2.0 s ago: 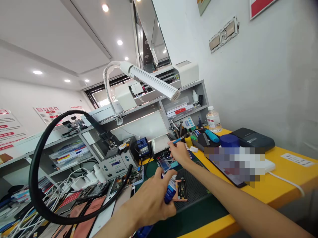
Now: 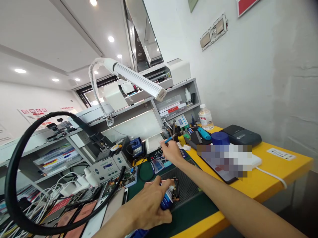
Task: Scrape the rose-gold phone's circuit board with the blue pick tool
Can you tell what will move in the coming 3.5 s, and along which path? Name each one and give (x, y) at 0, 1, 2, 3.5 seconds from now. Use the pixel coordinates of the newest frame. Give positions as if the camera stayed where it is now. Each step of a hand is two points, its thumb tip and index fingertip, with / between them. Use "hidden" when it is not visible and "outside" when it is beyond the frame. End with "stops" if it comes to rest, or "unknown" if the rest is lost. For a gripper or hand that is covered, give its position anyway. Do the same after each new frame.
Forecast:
blue spray can: (165, 202) (165, 201) (164, 201) (162, 190)
left hand: (164, 217)/(174, 187) (164, 216)/(174, 188) (163, 212)/(172, 183) (161, 198)/(167, 176)

